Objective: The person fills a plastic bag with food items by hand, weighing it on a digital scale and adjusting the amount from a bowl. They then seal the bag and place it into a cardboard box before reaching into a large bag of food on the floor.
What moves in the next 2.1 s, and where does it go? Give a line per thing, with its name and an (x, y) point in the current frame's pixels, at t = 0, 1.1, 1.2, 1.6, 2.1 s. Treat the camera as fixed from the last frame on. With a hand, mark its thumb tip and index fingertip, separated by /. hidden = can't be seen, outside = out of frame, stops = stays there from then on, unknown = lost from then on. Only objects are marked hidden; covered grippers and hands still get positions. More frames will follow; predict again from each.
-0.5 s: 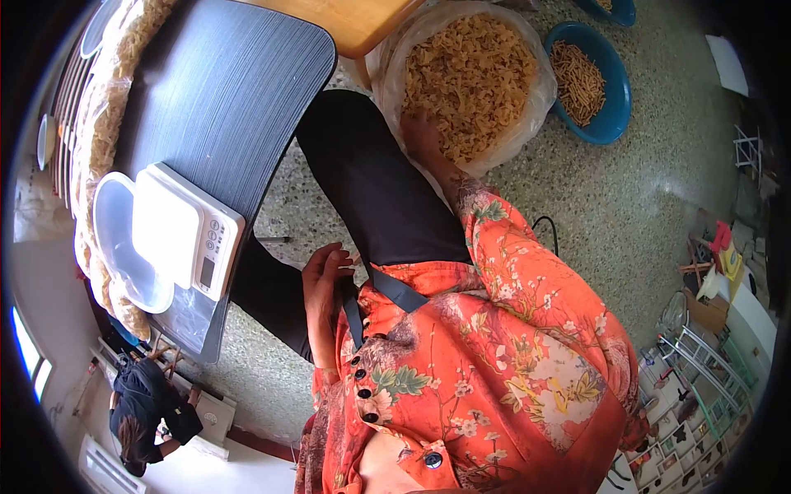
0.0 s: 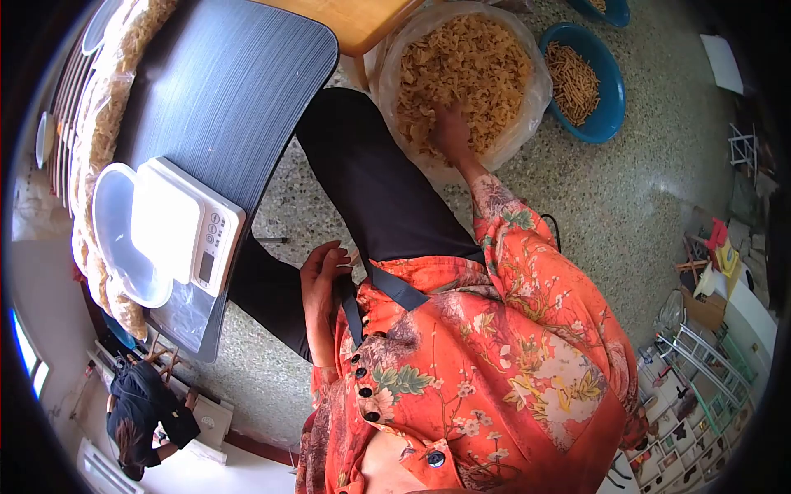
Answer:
right hand: (433, 129)/(432, 104) (419, 126)/(424, 101) (426, 122)/(435, 97) (446, 103)/(456, 85) (455, 99)/(474, 88)

